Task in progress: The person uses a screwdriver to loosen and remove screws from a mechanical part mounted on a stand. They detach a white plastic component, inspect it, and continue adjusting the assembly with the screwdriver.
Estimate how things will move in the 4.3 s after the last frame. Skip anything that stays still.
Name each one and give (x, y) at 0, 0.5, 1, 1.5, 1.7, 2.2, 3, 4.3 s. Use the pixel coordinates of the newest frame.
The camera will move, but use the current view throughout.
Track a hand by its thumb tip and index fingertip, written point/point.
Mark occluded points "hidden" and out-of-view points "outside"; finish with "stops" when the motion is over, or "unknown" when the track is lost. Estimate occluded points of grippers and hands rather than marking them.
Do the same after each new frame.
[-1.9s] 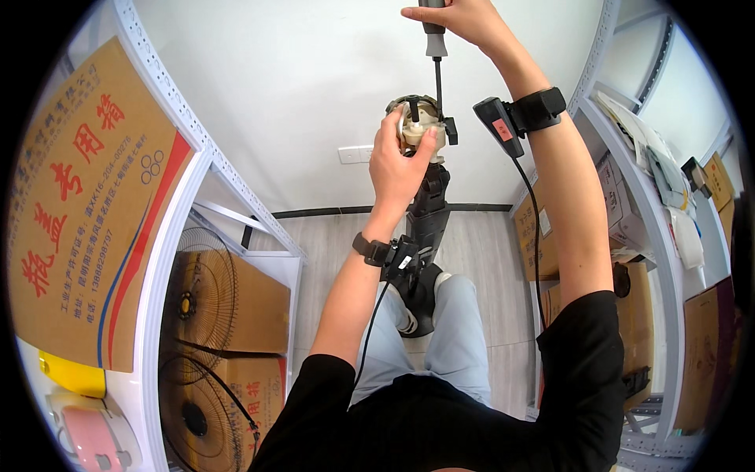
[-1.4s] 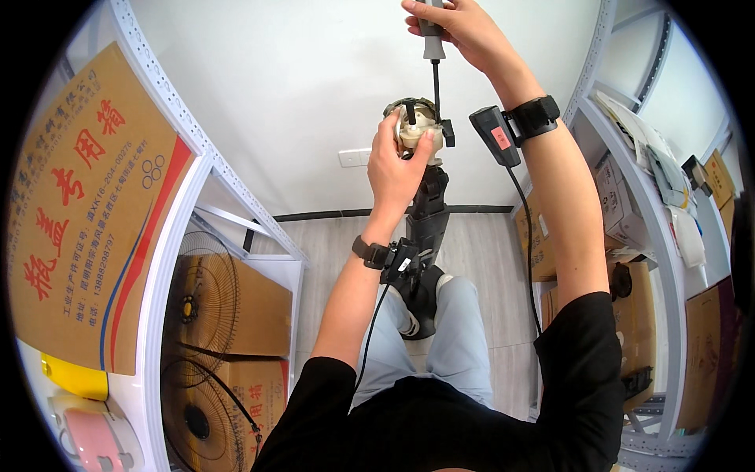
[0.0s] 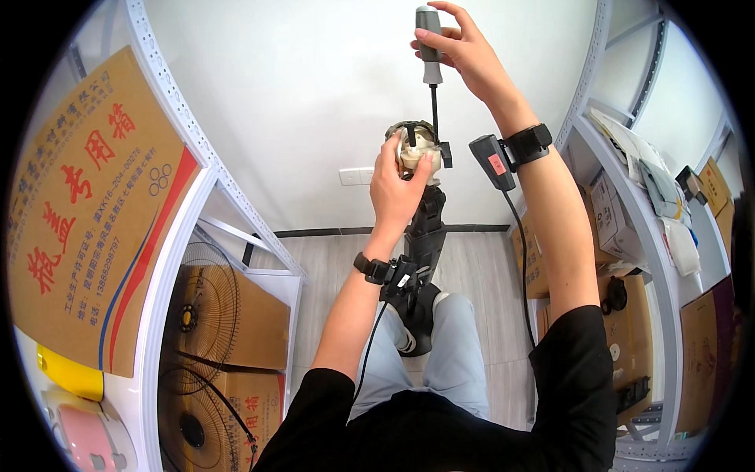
gray-handled screwdriver: (432, 68) (435, 69) (431, 69) (433, 69) (433, 70) (438, 64) (488, 99) (456, 147)
left hand: (429, 155)/(403, 136) (428, 154)/(402, 135) (429, 156)/(403, 136) (429, 156)/(403, 136) (429, 156)/(400, 135) (418, 140)/(410, 121) (426, 143)/(430, 137) (367, 186)/(368, 183)
right hand: (416, 32)/(428, 8) (411, 38)/(422, 10) (428, 30)/(427, 10) (421, 40)/(432, 5) (420, 42)/(437, 2) (438, 33)/(449, 8) (482, 68)/(477, 45) (446, 159)/(449, 146)

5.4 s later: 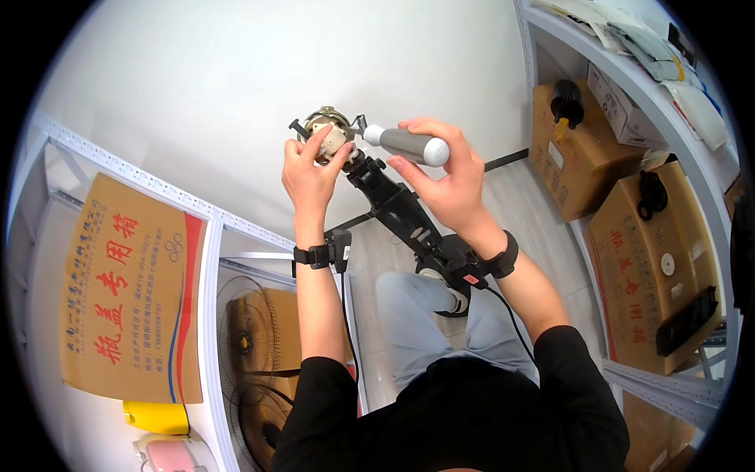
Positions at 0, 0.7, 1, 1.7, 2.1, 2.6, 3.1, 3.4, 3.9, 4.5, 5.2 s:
gray-handled screwdriver: (392, 140) (379, 149) (377, 145) (367, 147) (370, 137) (372, 137) (378, 137) (373, 129) (376, 132) (373, 132) (369, 137)
right hand: (391, 157)/(415, 126) (379, 167)/(387, 140) (373, 157)/(388, 133) (389, 160)/(378, 139) (395, 153)/(389, 131) (376, 154)/(376, 117) (380, 147)/(391, 112) (379, 140)/(388, 108) (388, 150)/(393, 116) (375, 144)/(386, 110) (374, 148)/(385, 114)

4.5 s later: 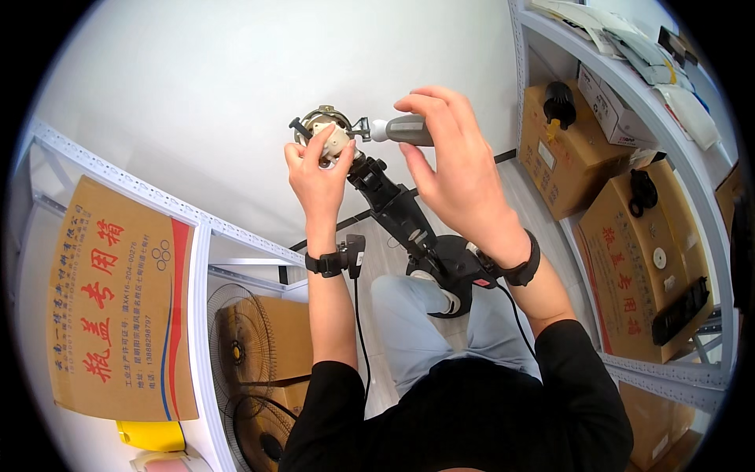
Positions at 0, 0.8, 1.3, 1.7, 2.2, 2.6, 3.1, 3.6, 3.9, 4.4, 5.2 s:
gray-handled screwdriver: (390, 130) (387, 135) (392, 139) (400, 139) (396, 142) (397, 137) (384, 144) (379, 141) (390, 141) stops
right hand: (391, 143)/(406, 107) (390, 147)/(406, 111) (418, 156)/(409, 143) (428, 159)/(424, 147) (420, 162)/(414, 147) (408, 152)/(414, 127) (398, 167)/(399, 148) (396, 164)/(400, 130) (405, 164)/(406, 133) (396, 163)/(407, 130) (400, 163)/(408, 136)

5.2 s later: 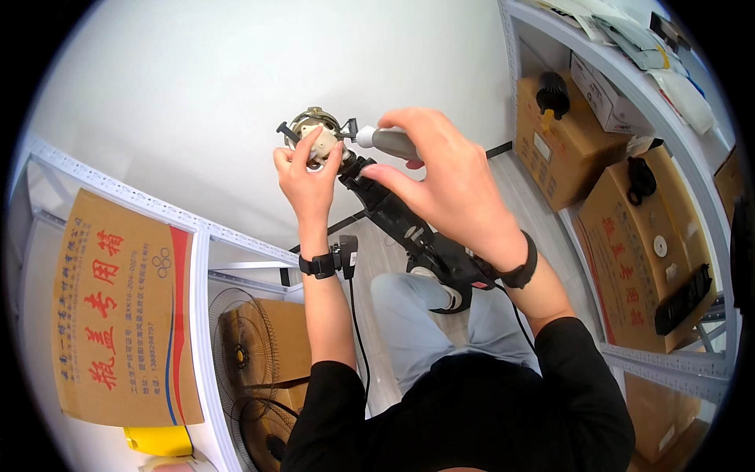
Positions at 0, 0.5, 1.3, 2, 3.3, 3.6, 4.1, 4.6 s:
gray-handled screwdriver: (380, 139) (384, 137) (377, 137) (414, 132) (389, 188) (383, 218) (388, 209) (411, 211)
left hand: (340, 148)/(320, 129) (341, 148)/(321, 129) (341, 148)/(320, 129) (336, 139)/(334, 129) (369, 220)/(371, 218) (363, 226)/(378, 224) (358, 218)/(379, 201) (385, 219)/(410, 201)
right hand: (387, 161)/(393, 133) (400, 157)/(399, 131) (409, 162)/(397, 151) (436, 151)/(444, 140) (421, 190)/(427, 171) (404, 211)/(408, 198) (426, 200)/(411, 205) (428, 207)/(425, 218)

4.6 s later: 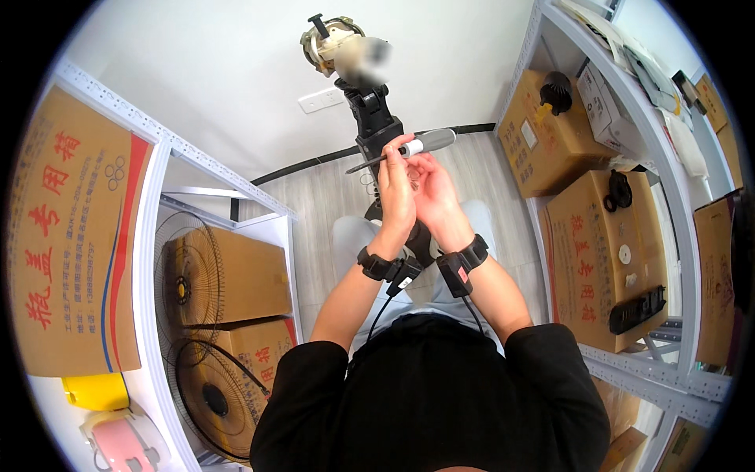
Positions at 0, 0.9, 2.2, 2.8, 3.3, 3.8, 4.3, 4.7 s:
gray-handled screwdriver: (412, 147) (454, 149) (443, 159) (442, 160) (435, 160) (431, 165) (439, 128) (436, 133)
small screws: (416, 181) hidden hidden hidden (683, 175) hidden hidden hidden
left hand: (384, 148)/(411, 137) (421, 144)/(448, 135) (415, 151)/(440, 148) (414, 152)/(437, 149) (406, 153)/(432, 150) (399, 147)/(433, 153) (347, 86)/(324, 66) (371, 87)/(358, 69)
right hand: (423, 151)/(419, 160) (629, 139)/(614, 148) (684, 165)/(684, 168) (683, 165)/(685, 169) (713, 169)/(703, 170) (448, 182)/(436, 163) (456, 153)/(462, 131) (452, 154)/(447, 140)

